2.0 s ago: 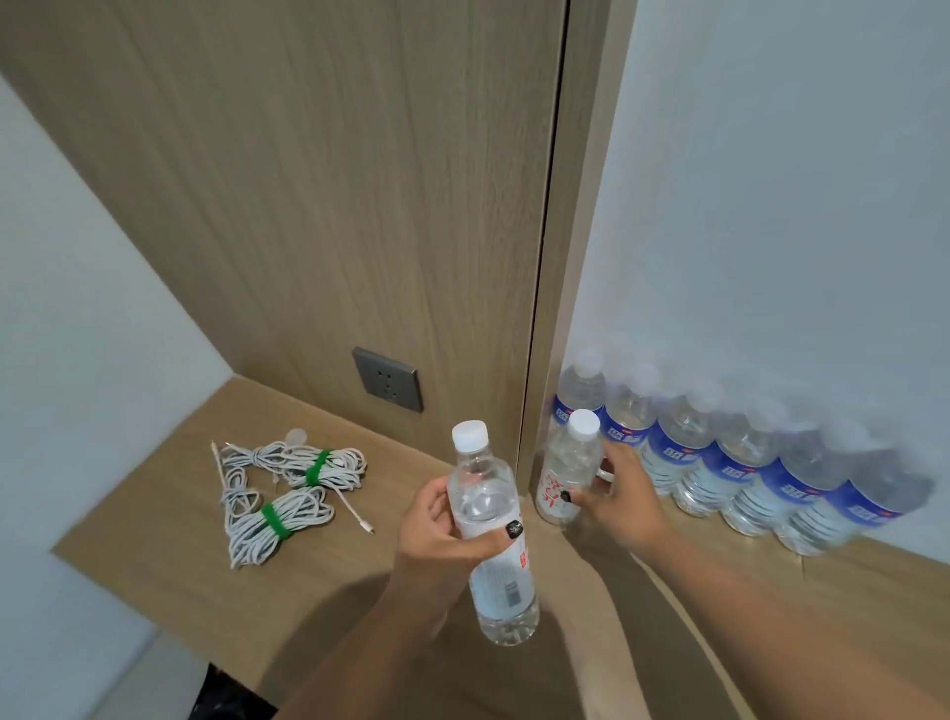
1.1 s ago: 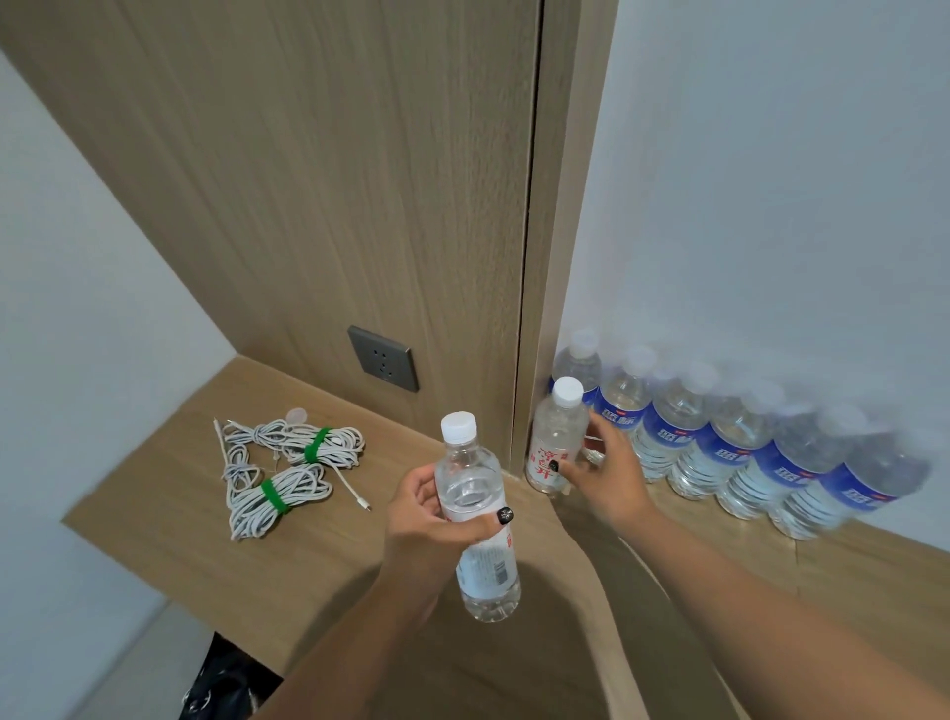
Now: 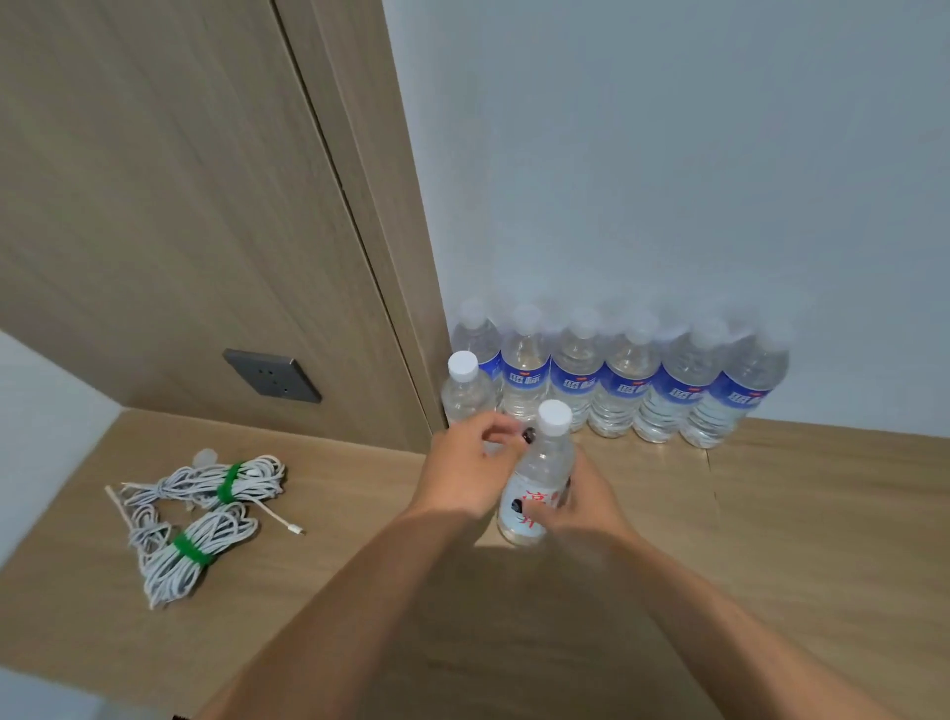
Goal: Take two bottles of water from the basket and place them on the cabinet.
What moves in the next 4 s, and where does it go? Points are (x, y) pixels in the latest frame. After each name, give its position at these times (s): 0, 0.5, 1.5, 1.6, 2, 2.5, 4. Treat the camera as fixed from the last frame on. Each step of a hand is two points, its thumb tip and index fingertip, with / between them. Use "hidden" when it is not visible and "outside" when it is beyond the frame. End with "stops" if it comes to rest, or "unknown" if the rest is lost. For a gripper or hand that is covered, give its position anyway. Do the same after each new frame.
white-capped bottle with white label and red characters: (539, 475) (532, 424) (525, 415) (524, 414) (525, 413) (525, 414) hidden
left hand: (518, 436)/(522, 424) (467, 387)/(458, 330) (435, 463)/(471, 382) (443, 447)/(477, 371) (443, 459)/(475, 382) (465, 458)/(483, 383) unknown
right hand: (528, 510)/(528, 449) (515, 451)/(536, 406) (531, 460)/(541, 419) (517, 463)/(534, 416) (522, 453)/(532, 414) (532, 479)/(546, 409) unknown

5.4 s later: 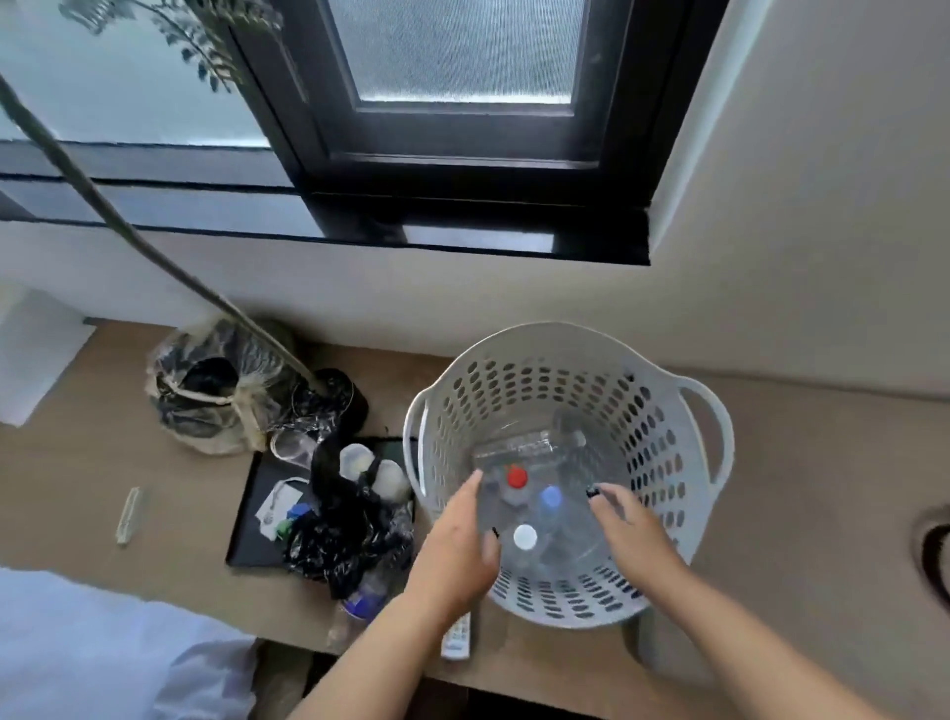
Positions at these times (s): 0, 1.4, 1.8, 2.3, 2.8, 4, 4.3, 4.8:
blue-capped water bottle: (551, 520) (588, 434) (494, 420) (486, 437) (486, 435) (874, 678) hidden hidden
ribbed clear unlabeled bottle with white cap: (527, 445) (527, 445) (527, 445) (523, 438) (550, 425) hidden hidden hidden
left hand: (487, 527)/(475, 464) (588, 486)/(546, 414) (526, 463)/(502, 448) (517, 476)/(490, 466) (529, 472)/(498, 462) outside/(934, 694) unknown
right hand: (590, 493)/(593, 479) (601, 400)/(596, 393) (590, 401)/(582, 405) (529, 424)/(539, 448) (553, 422)/(577, 425) unknown

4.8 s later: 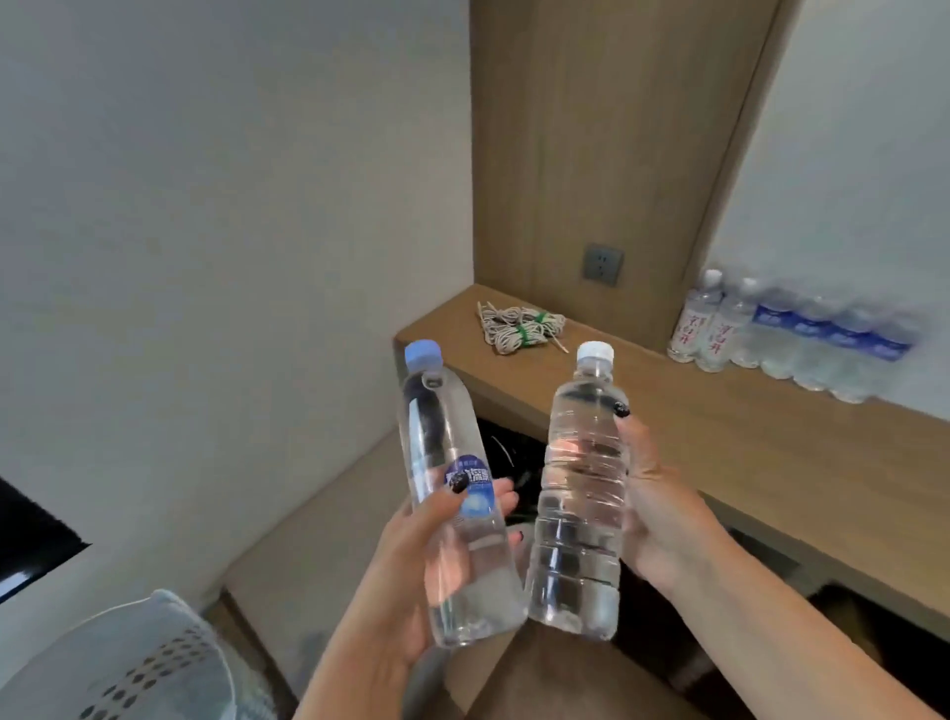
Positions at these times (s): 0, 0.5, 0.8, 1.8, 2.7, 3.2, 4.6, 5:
blue-capped water bottle: (456, 497) (653, 438) (658, 389) (757, 359) (738, 379) (734, 371) (744, 357) (755, 340)
ribbed clear unlabeled bottle with white cap: (583, 494) (806, 416) (801, 376) (852, 350) (813, 347) (808, 358) (793, 343) (793, 343)
left hand: (482, 507)/(483, 479) (691, 405)/(700, 415) (710, 353)/(689, 369) (797, 350)/(777, 329) (761, 377)/(730, 350) (745, 375)/(729, 362) (761, 355)/(733, 356) (754, 323)/(752, 348)
right hand: (610, 415)/(572, 446) (819, 366)/(769, 386) (796, 346)/(774, 366) (823, 342)/(832, 349) (785, 368)/(812, 349) (787, 375)/(811, 370) (822, 296)/(857, 283) (781, 283)/(784, 292)

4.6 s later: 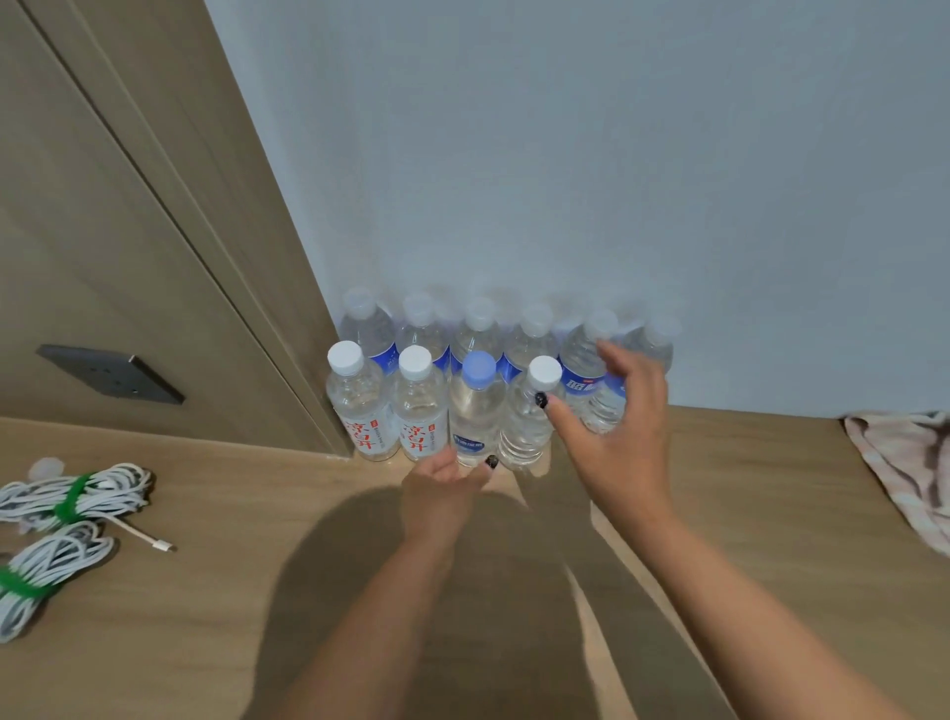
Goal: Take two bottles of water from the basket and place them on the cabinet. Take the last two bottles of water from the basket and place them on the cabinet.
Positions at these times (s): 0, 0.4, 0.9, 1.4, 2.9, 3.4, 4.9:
left hand: (488, 465)/(454, 453) (462, 413)/(475, 433) (468, 407)/(481, 425) (386, 525)/(329, 463) unknown
right hand: (545, 393)/(592, 344) (475, 356)/(487, 362) (478, 362)/(471, 348) (448, 466)/(428, 403) unknown

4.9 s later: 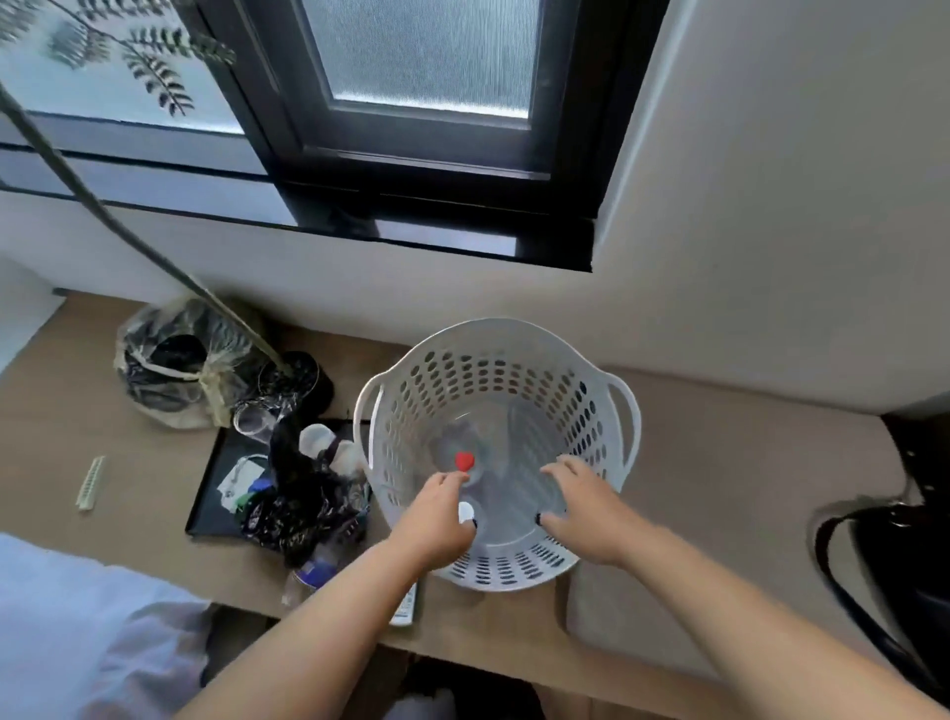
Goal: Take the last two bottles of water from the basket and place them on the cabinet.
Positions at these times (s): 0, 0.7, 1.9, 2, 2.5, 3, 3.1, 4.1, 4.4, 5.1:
white-capped bottle with red and white label: (466, 521) (472, 523) (550, 452) (566, 450) (563, 453) (576, 456) (581, 451) outside hidden hidden
small red-capped water bottle: (466, 469) (466, 469) (466, 469) (466, 469) (470, 466) (470, 469) (472, 465) (799, 620) outside hidden
left hand: (470, 518)/(465, 471) (474, 518)/(471, 499) (470, 426)/(461, 389) (464, 431)/(456, 392) (465, 479)/(469, 456) (459, 456)/(455, 452) (460, 446)/(453, 445) (804, 544)/(790, 522) outside unknown
right hand: (535, 513)/(540, 462) (534, 516)/(535, 478) (530, 498)/(548, 444) (538, 490)/(564, 443) (537, 487)/(556, 455) (544, 491)/(568, 459) (544, 484)/(571, 454) outside outside unknown

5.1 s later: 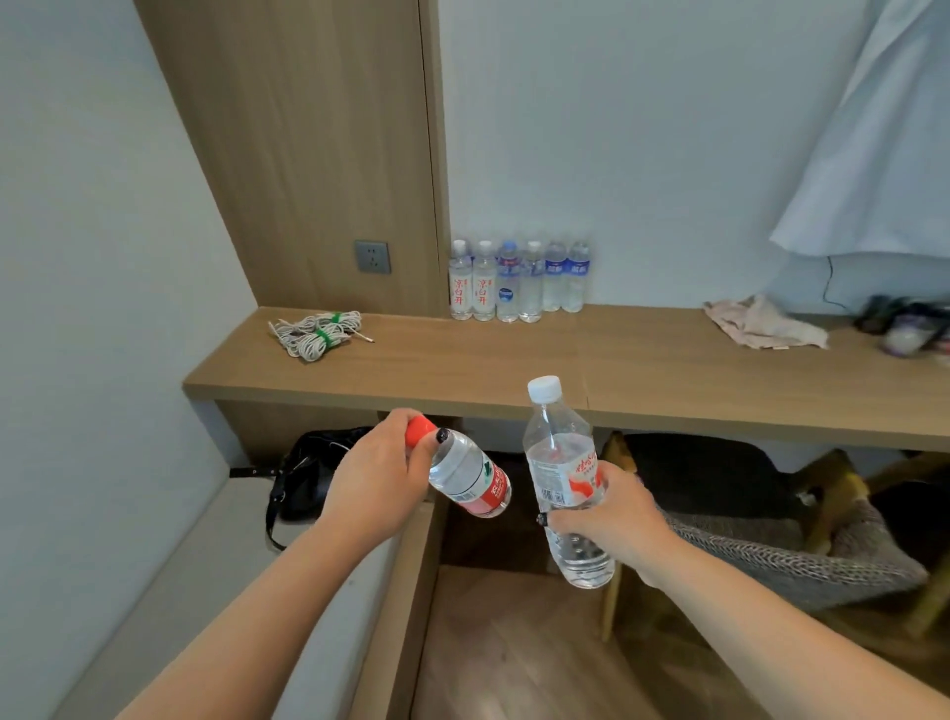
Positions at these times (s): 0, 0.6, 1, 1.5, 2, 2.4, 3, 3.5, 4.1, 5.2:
white-capped bottle with red and white label: (567, 482) (569, 370) (550, 309) (573, 279) (569, 269) (558, 264) (557, 269) (567, 241) stops
small red-capped water bottle: (463, 469) (493, 361) (489, 309) (518, 288) (529, 281) (525, 277) (523, 276) (561, 276) (588, 289) (580, 293)
left hand: (432, 427)/(424, 421) (478, 324)/(474, 322) (482, 281)/(481, 282) (513, 268)/(511, 268) (522, 267)/(522, 264) (519, 265)/(521, 261) (520, 262)/(521, 261) (562, 257)/(564, 256) (577, 244)/(578, 230) (558, 261)/(560, 239)
right hand: (543, 525)/(558, 479) (552, 414)/(565, 391) (533, 345)/(553, 340) (557, 310)/(570, 308) (554, 298)/(571, 295) (538, 294)/(563, 289) (540, 311)/(556, 298) (570, 312)/(566, 292) (581, 300)/(589, 276) (568, 303)/(582, 286)

